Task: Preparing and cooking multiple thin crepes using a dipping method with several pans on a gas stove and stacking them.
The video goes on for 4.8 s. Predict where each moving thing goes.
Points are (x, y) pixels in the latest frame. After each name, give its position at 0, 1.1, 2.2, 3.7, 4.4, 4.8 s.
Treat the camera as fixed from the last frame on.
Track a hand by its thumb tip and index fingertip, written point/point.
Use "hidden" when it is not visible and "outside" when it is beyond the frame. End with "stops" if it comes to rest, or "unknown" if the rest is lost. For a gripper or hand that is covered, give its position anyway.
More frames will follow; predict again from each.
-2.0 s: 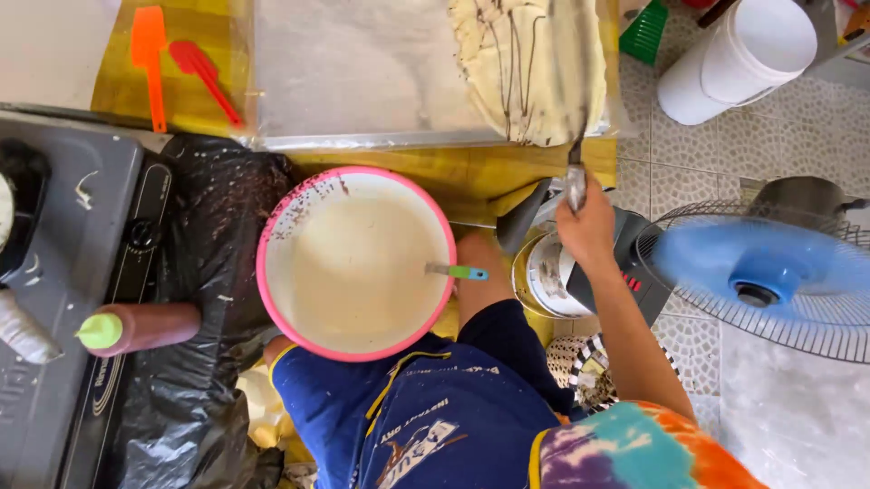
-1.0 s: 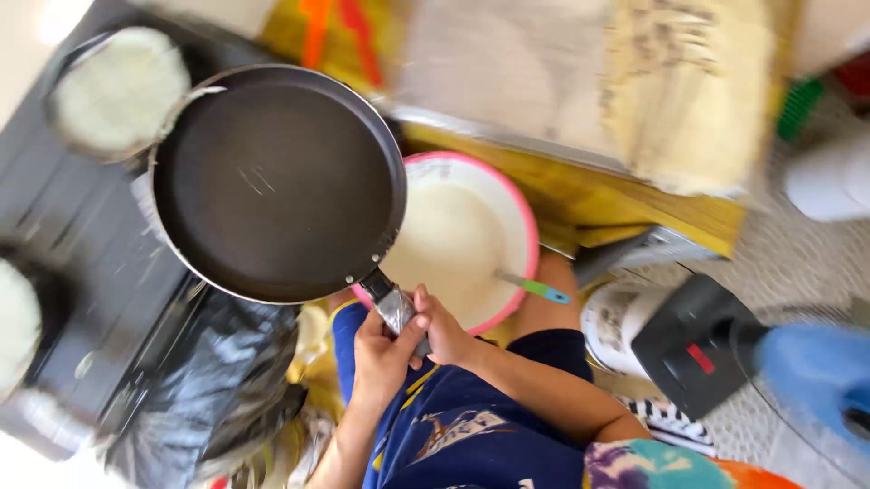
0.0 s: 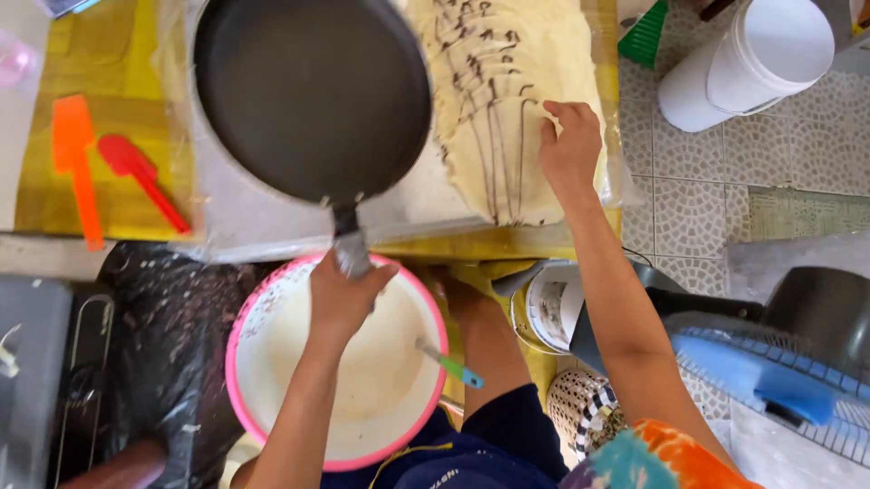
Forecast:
small black frying pan with wrapped handle: (313, 92) outside outside outside (243, 466) (281, 395)
squeeze bottle of chocolate sauce with green cap: (120, 469) hidden (107, 457) (174, 440) (97, 476) (97, 476)
metal ladle with green handle: (447, 363) (447, 363) (447, 363) (447, 363) (430, 359) (434, 338)
left hand: (397, 273)/(371, 267) (495, 119)/(474, 102) outside outside outside outside
right hand: (543, 122)/(543, 110) (542, 107)/(542, 91) outside/(90, 436) outside/(136, 430) (437, 365)/(453, 360) (474, 343)/(473, 333)

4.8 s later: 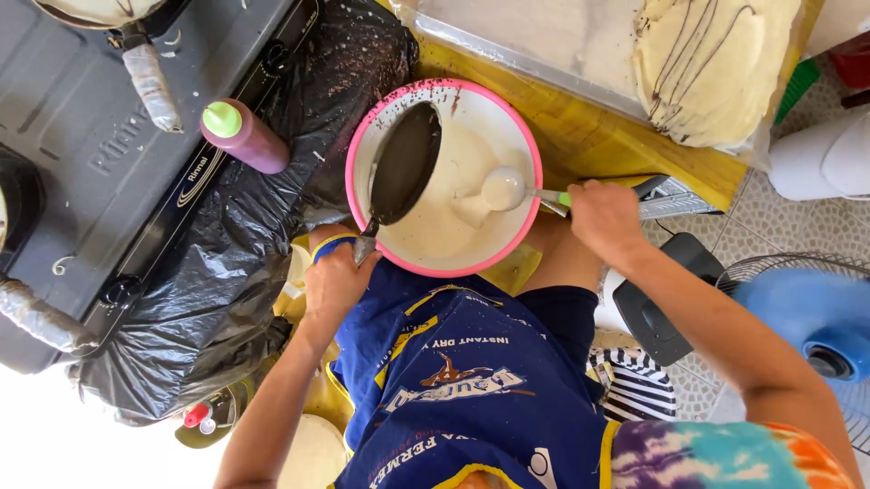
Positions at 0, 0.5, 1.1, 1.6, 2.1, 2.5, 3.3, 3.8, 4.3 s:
small black frying pan with wrapped handle: (405, 163) (415, 155) (403, 146) (451, 145) (457, 159) (477, 159) (419, 168) (425, 167) (422, 159)
metal ladle with green handle: (536, 194) (484, 173) (476, 127) (480, 159) (516, 142) (538, 137) (528, 201) (512, 232) (539, 233)
left hand: (378, 255)/(350, 266) (393, 230)/(387, 253) (402, 243)/(411, 260) (425, 214)/(423, 242) (423, 249)/(405, 271) (450, 269)/(446, 276) (385, 264)/(358, 266) (361, 246)/(356, 257) (397, 248)/(394, 255)
right hand: (576, 206)/(575, 201) (548, 212)/(540, 187) (547, 177)/(534, 149) (551, 208)/(538, 180) (557, 200)/(562, 170) (592, 202)/(592, 170) (560, 230)/(560, 215) (523, 228)/(531, 234) (169, 130)/(205, 104)

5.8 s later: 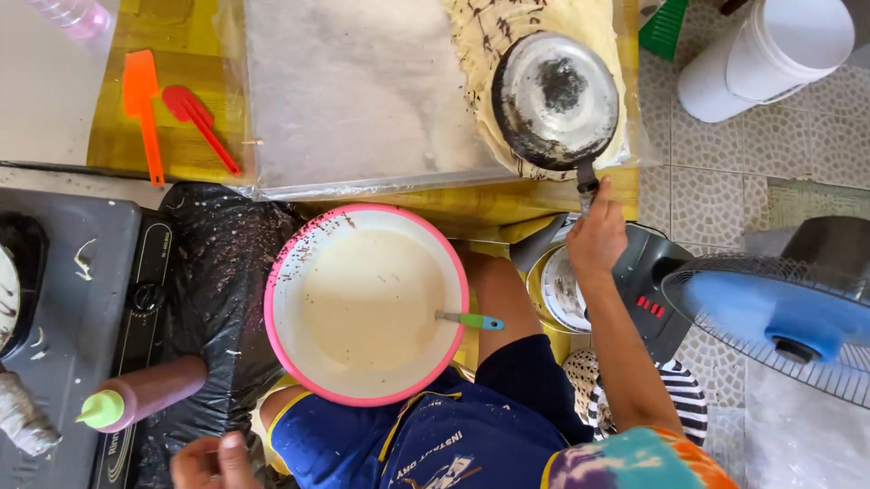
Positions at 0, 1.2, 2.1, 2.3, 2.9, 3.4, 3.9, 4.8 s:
small black frying pan with wrapped handle: (556, 101) outside (359, 341) (346, 343) outside (301, 374) (330, 331) (301, 325)
squeeze bottle of chocolate sauce with green cap: (147, 391) (150, 385) (432, 314) (428, 331) (141, 396) (157, 386) stops
metal ladle with green handle: (468, 319) (468, 319) (468, 319) (468, 319) (468, 319) (450, 329) (455, 309) (347, 342)
left hand: (232, 436)/(222, 446) outside (401, 435)/(400, 441) (390, 438)/(391, 445) outside (347, 469)/(342, 482) (337, 415)/(316, 434) (342, 412)/(366, 420)
right hand: (587, 217)/(610, 180) (155, 425)/(139, 345) (425, 338)/(416, 291) (413, 359)/(415, 309) (144, 432)/(129, 370) (475, 313)/(481, 310) (520, 300)/(509, 283) (447, 332)/(420, 322)

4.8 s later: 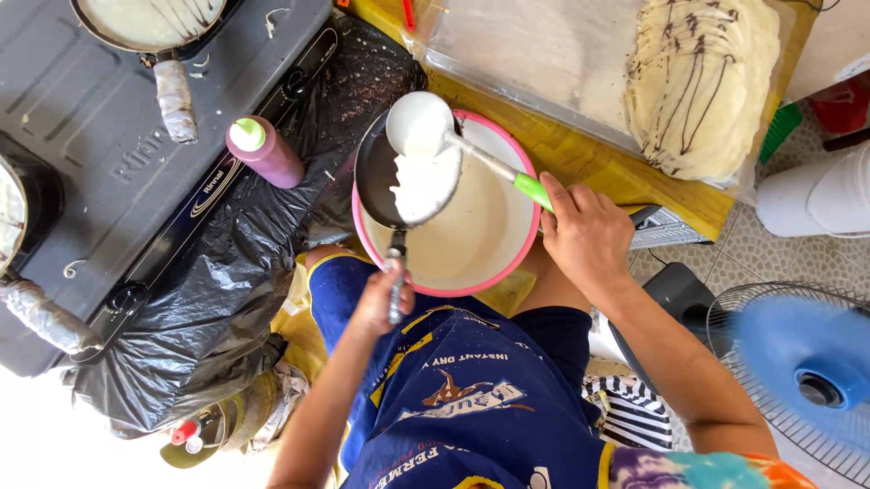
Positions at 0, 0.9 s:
small black frying pan with wrapped handle: (408, 166) (472, 191)
metal ladle with green handle: (487, 160) (540, 173)
left hand: (398, 260)/(409, 281) (438, 263)/(423, 280)
right hand: (553, 208)/(545, 181) (559, 232)/(567, 206)

